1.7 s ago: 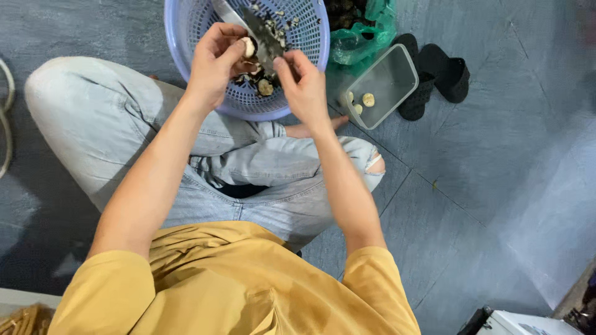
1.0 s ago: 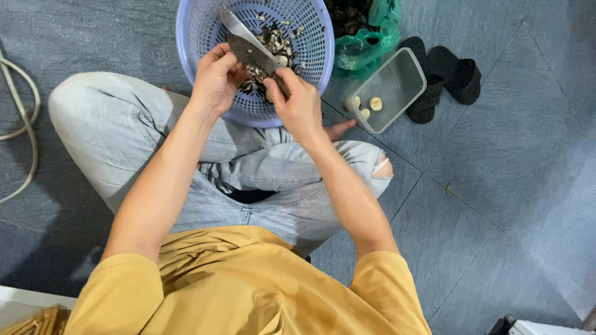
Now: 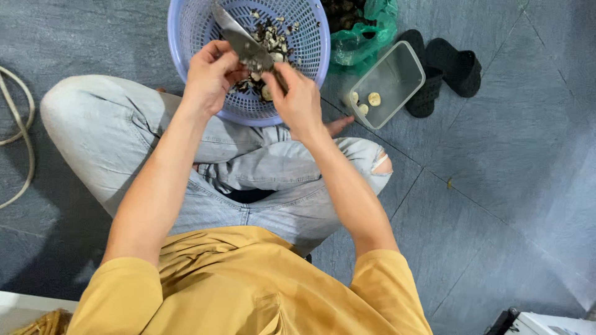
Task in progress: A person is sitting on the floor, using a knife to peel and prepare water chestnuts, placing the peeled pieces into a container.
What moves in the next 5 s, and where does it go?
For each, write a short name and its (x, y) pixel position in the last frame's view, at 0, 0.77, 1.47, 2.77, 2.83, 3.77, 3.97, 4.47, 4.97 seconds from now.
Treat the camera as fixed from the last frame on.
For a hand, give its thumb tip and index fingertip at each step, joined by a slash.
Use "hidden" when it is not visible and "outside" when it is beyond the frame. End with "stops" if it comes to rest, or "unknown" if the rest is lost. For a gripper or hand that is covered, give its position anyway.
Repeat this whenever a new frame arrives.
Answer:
dark-bladed kitchen knife: (252, 53) (272, 38) (261, 44) (251, 51) (255, 48) (252, 45) (268, 40) (247, 48) (252, 52)
partly peeled water chestnut: (240, 63) (245, 52) (255, 66) (233, 58) (245, 60) (247, 64) (252, 62) hidden hidden
left hand: (242, 53)/(236, 50) (244, 55)/(241, 48) (253, 64)/(248, 55) (238, 50)/(231, 47) (245, 59)/(237, 54) (242, 65)/(235, 55) (250, 62)/(249, 54) (232, 53)/(221, 48) (236, 49)/(234, 46)
right hand: (268, 72)/(271, 71) (280, 63)/(283, 69) (272, 70)/(275, 76) (266, 76)/(267, 78) (267, 72)/(266, 71) (267, 73)/(269, 72) (278, 62)/(283, 76) (262, 77)/(267, 72) (268, 75)/(273, 78)

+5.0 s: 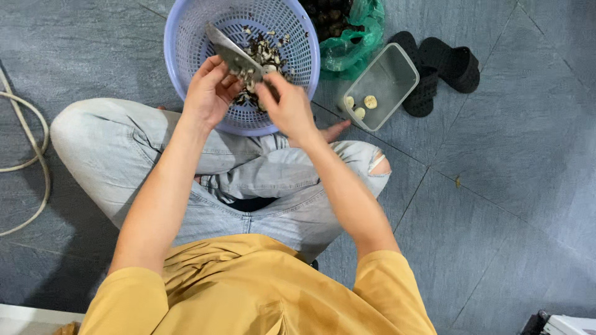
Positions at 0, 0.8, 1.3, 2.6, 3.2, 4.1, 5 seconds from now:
dark-bladed kitchen knife: (243, 64) (253, 51) (241, 67) (261, 50) (244, 62) (242, 65) (244, 60)
partly peeled water chestnut: hidden (233, 64) (226, 76) (244, 71) hidden hidden (232, 68)
left hand: (229, 63)/(227, 61) (230, 65)/(228, 61) (230, 64)/(226, 60) (238, 67)/(241, 61) (231, 67)/(225, 66) (230, 65)/(226, 61) (227, 63)/(224, 59)
right hand: (259, 84)/(265, 88) (266, 75)/(265, 84) (258, 86)/(261, 92) (269, 69)/(268, 74) (256, 80)/(261, 82) (257, 84)/(258, 87) (260, 80)/(263, 82)

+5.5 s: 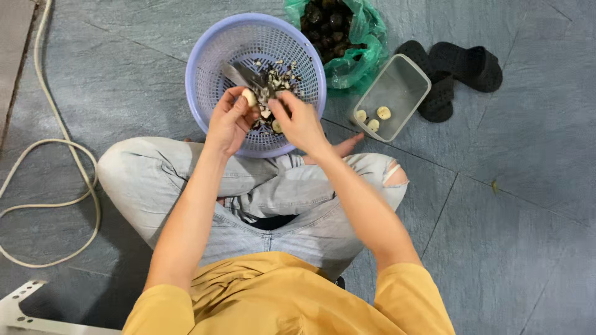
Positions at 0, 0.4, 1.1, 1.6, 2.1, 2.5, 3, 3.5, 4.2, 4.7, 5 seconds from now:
partly peeled water chestnut: (249, 97) (247, 97) (258, 108) (258, 106) (253, 103) (244, 100) (250, 93) (255, 103) (249, 98) stops
left hand: (243, 97)/(245, 92) (244, 97)/(244, 92) (252, 103)/(249, 98) (253, 104)/(251, 99) (248, 102)/(250, 98) (241, 97)/(241, 88) (248, 100)/(247, 88) (260, 111)/(249, 99) (252, 106)/(247, 93) (245, 97)/(240, 84) (247, 100)/(248, 88)

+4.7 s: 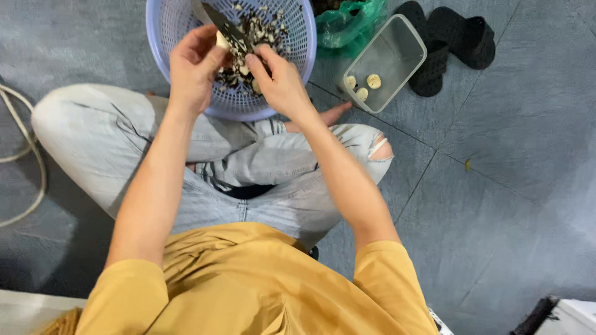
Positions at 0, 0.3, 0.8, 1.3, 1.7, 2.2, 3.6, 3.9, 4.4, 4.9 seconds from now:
dark-bladed kitchen knife: (235, 37) (239, 35) (232, 41) (240, 34) (229, 39) (233, 39) (239, 27) (240, 31) (254, 24) (255, 26)
partly peeled water chestnut: (223, 41) (226, 42) (221, 49) (232, 45) (222, 47) (225, 41) (235, 50) (229, 42) (232, 42) (244, 55)
left hand: (220, 46)/(215, 29) (224, 49)/(225, 34) (223, 44)/(220, 32) (231, 51)/(229, 35) (220, 45)/(221, 31) (225, 45)/(222, 32) (234, 54)/(230, 37) (224, 48)/(227, 32) (226, 49)/(228, 26) (243, 62)/(238, 41)
right hand: (248, 58)/(260, 71) (250, 55)/(259, 67) (248, 62)/(255, 68) (252, 56)/(258, 67) (247, 63)/(255, 71) (248, 60)/(256, 71) (252, 54)/(258, 63) (253, 56)/(258, 66) (261, 45)/(267, 62) (262, 46)/(269, 61)

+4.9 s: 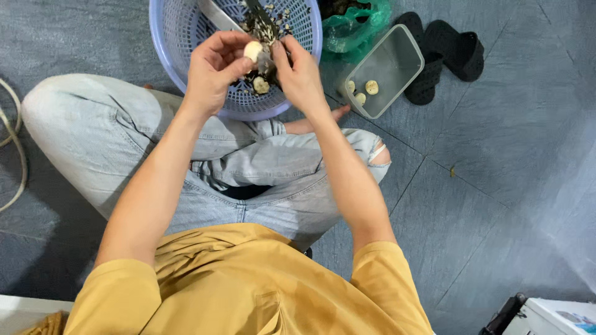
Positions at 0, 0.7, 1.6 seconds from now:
dark-bladed kitchen knife: (265, 24) (264, 25) (254, 27)
partly peeled water chestnut: (252, 52) (240, 39) (236, 36)
left hand: (251, 59)/(247, 38) (237, 48)/(241, 26) (236, 43)/(232, 22)
right hand: (271, 45)/(276, 61) (272, 43)/(270, 64) (266, 53)/(272, 72)

